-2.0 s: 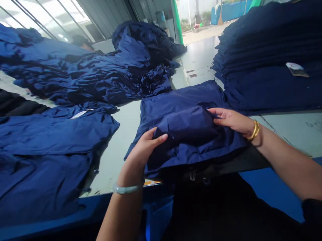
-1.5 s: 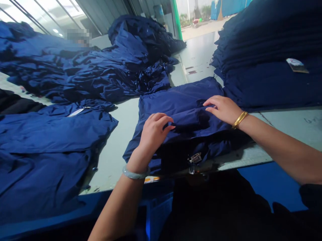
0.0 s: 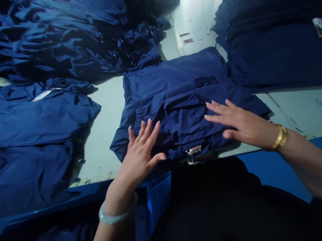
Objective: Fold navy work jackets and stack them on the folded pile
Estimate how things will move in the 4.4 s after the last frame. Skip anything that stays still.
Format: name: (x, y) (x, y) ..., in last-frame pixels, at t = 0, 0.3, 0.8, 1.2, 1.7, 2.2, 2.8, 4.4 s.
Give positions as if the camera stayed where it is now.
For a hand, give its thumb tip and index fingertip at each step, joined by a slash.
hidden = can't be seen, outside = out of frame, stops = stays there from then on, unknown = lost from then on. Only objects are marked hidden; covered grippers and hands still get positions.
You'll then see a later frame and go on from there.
navy work jacket: (182, 107) (182, 107) (182, 107) (182, 107) (182, 107) (182, 107) (185, 106) (185, 115)
left hand: (167, 154)/(159, 123) (155, 158)/(141, 137) (167, 171)/(159, 162) (159, 162)/(158, 162) (150, 164)/(141, 148) (161, 128)/(163, 108) (143, 77)/(138, 72) (101, 162)/(107, 147)
right hand: (216, 137)/(201, 119) (225, 153)/(217, 132) (272, 124)/(257, 122) (239, 133)/(236, 126) (245, 128)/(241, 125) (203, 65)/(199, 66) (194, 56)/(196, 53) (275, 105)/(252, 104)

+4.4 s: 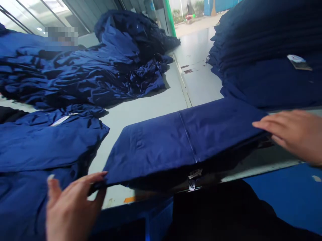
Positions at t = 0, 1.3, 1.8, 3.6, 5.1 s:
navy work jacket: (187, 141) (191, 144) (192, 148) (186, 149) (195, 147)
left hand: (108, 187)/(115, 171) (149, 135)/(144, 126) (175, 188)/(169, 156) unknown
right hand: (269, 129)/(250, 126) (211, 115)/(211, 105) (224, 158)/(211, 139) (198, 105)/(202, 106) (235, 148)/(228, 131)

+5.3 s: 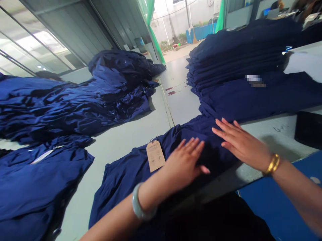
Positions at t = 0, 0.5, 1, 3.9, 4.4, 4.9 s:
navy work jacket: (164, 171) (164, 171) (164, 171) (169, 128) (254, 79) (247, 96)
left hand: (209, 166)/(204, 142) (231, 207)/(222, 168) (165, 226)/(150, 192) unknown
right hand: (218, 145)/(207, 132) (203, 133)/(200, 124) (194, 147)/(188, 134) (240, 83)/(235, 77) (318, 37)/outside (284, 68)/(286, 66)

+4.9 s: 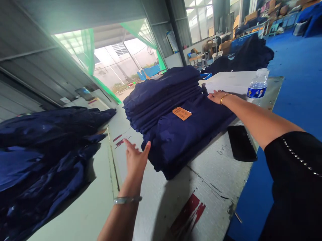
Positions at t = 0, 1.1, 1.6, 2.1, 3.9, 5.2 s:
left hand: (152, 142)/(136, 136) (118, 224)/(113, 211) unknown
right hand: (207, 96)/(209, 93) (151, 158)/(150, 149) outside outside outside (134, 201)/(124, 188)

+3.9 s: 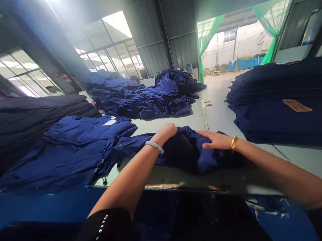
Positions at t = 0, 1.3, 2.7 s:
navy work jacket: (184, 149) (202, 136) (208, 139)
left hand: (178, 127)/(176, 128) (185, 133)/(181, 125) (186, 136)/(177, 135)
right hand: (200, 146)/(195, 131) (211, 131)/(208, 122) (227, 126)/(220, 122)

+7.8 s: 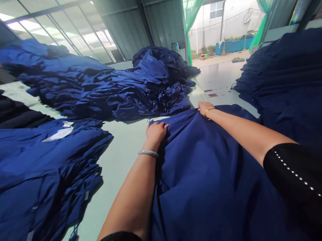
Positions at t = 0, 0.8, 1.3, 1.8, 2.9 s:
navy work jacket: (211, 174) (208, 171) (213, 168) (214, 171) (227, 165)
left hand: (167, 124)/(164, 124) (167, 123)/(160, 119) (190, 115)/(189, 113) (193, 117)/(191, 113) outside/(222, 205)

